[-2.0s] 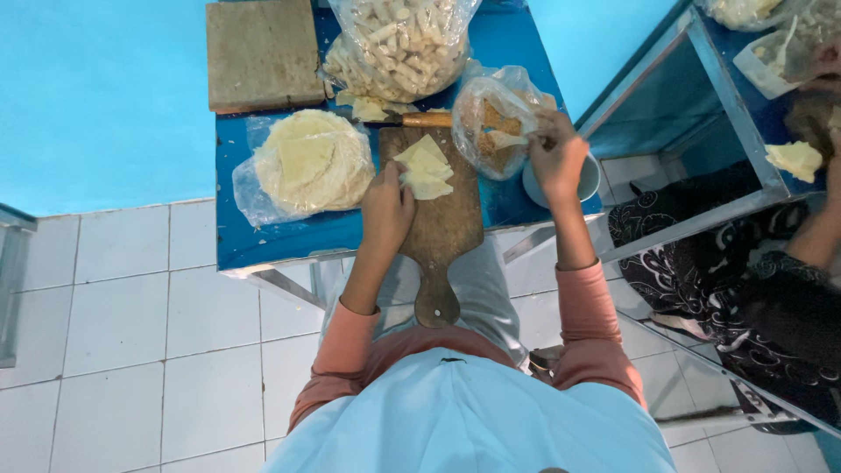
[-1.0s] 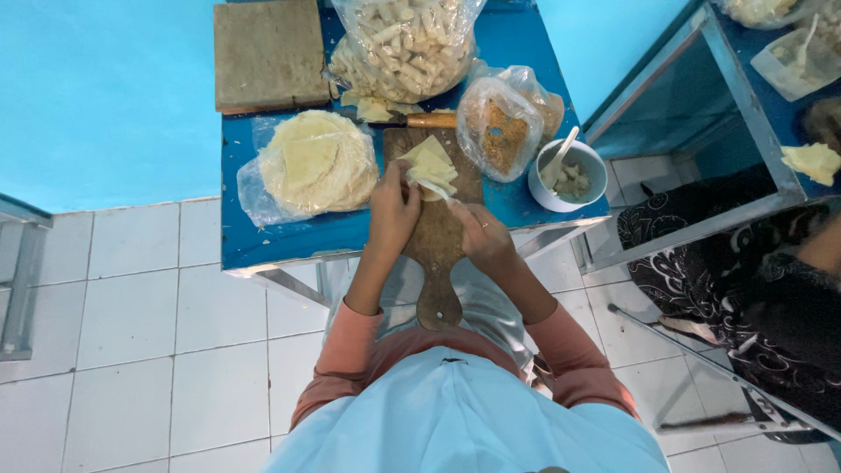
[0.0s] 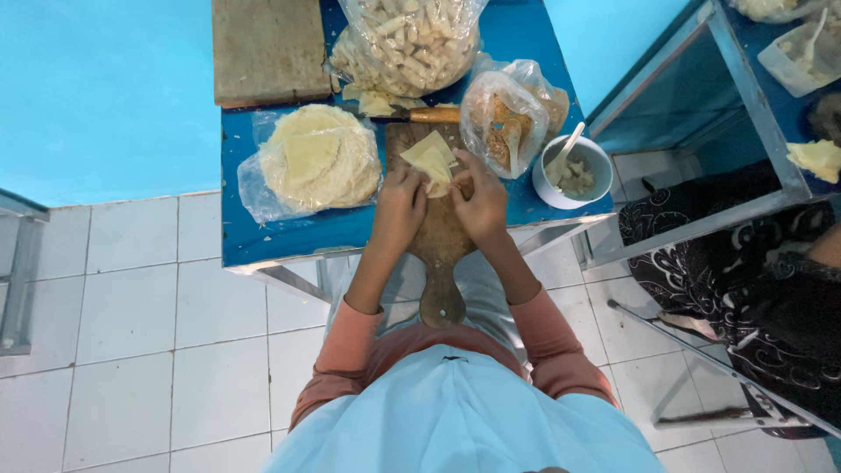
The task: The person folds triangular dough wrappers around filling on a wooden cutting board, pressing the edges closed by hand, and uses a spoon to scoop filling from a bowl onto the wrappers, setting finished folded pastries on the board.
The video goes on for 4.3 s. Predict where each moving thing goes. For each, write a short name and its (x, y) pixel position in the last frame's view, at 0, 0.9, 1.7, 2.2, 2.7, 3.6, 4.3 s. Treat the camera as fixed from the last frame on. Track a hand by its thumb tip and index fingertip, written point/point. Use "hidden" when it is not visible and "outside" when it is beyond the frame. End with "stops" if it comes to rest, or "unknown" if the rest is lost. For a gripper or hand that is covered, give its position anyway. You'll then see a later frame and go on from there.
triangular dough wrapper: (436, 180) (432, 183) (426, 175) (428, 181) (426, 179) (421, 159) (429, 156)
left hand: (422, 189)/(424, 182) (423, 190)/(426, 183) (422, 190)/(421, 187) (423, 185)/(421, 180) (422, 192)/(420, 186) (419, 180)/(418, 174) (417, 169)/(414, 151)
right hand: (450, 187)/(458, 152) (445, 198)/(438, 158) (438, 192)/(430, 168) (437, 184)/(428, 144) (433, 190)/(424, 152) (432, 182)/(424, 147) (441, 160)/(451, 116)

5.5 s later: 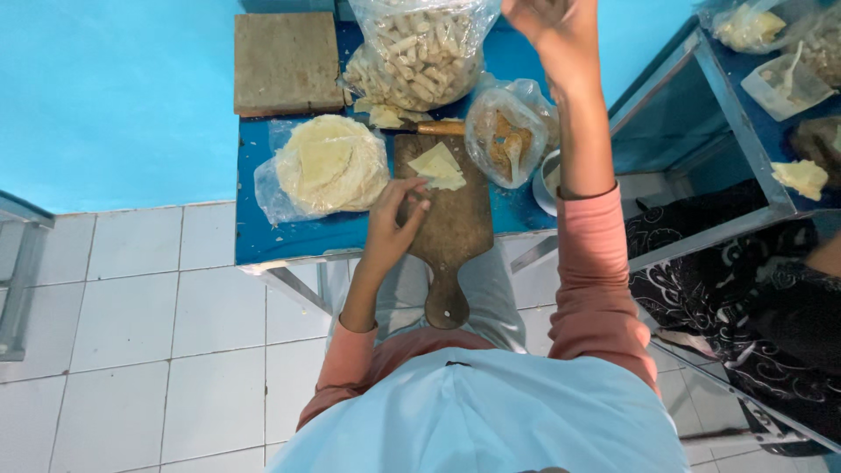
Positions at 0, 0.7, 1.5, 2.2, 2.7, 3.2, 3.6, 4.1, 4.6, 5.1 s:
white plastic filling spoon: (513, 155) (513, 161) (519, 156) (525, 151) (462, 181) (453, 179) (476, 166) (513, 163) stops
left hand: (425, 203)/(423, 181) (419, 206)/(414, 190) (417, 196)/(408, 178) (420, 189)/(416, 181) (419, 187)/(420, 181) (420, 185)/(418, 177) (417, 184)/(419, 167) (423, 184)/(426, 179) (431, 184)/(429, 181) (431, 184)/(431, 177)
right hand: (500, 23)/outside (517, 173)/(523, 138) (527, 170)/(515, 146) (550, 159)/(561, 135) (494, 186)/(496, 167) (484, 191)/(484, 182) (508, 184)/(508, 177) (464, 194)/(474, 173) (448, 187)/(457, 147) (443, 196)/(445, 144)

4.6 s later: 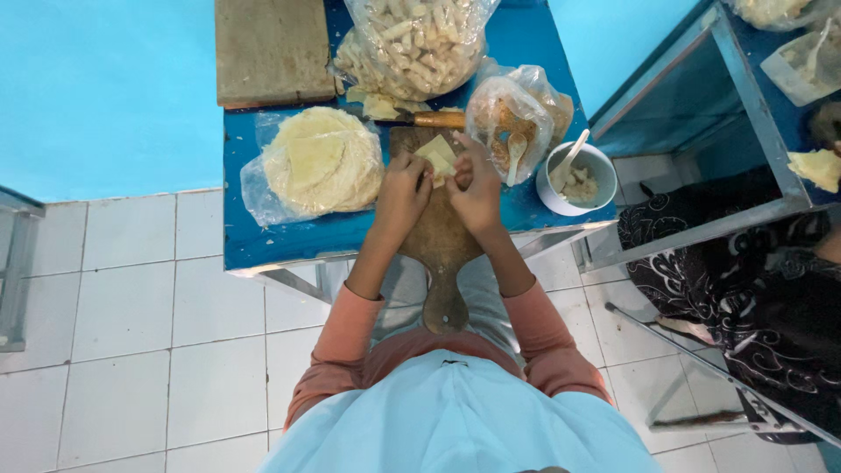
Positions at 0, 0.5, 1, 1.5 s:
right hand: (447, 178)/(457, 136) (442, 188)/(444, 135) (442, 178)/(443, 134) (440, 175)/(438, 138)

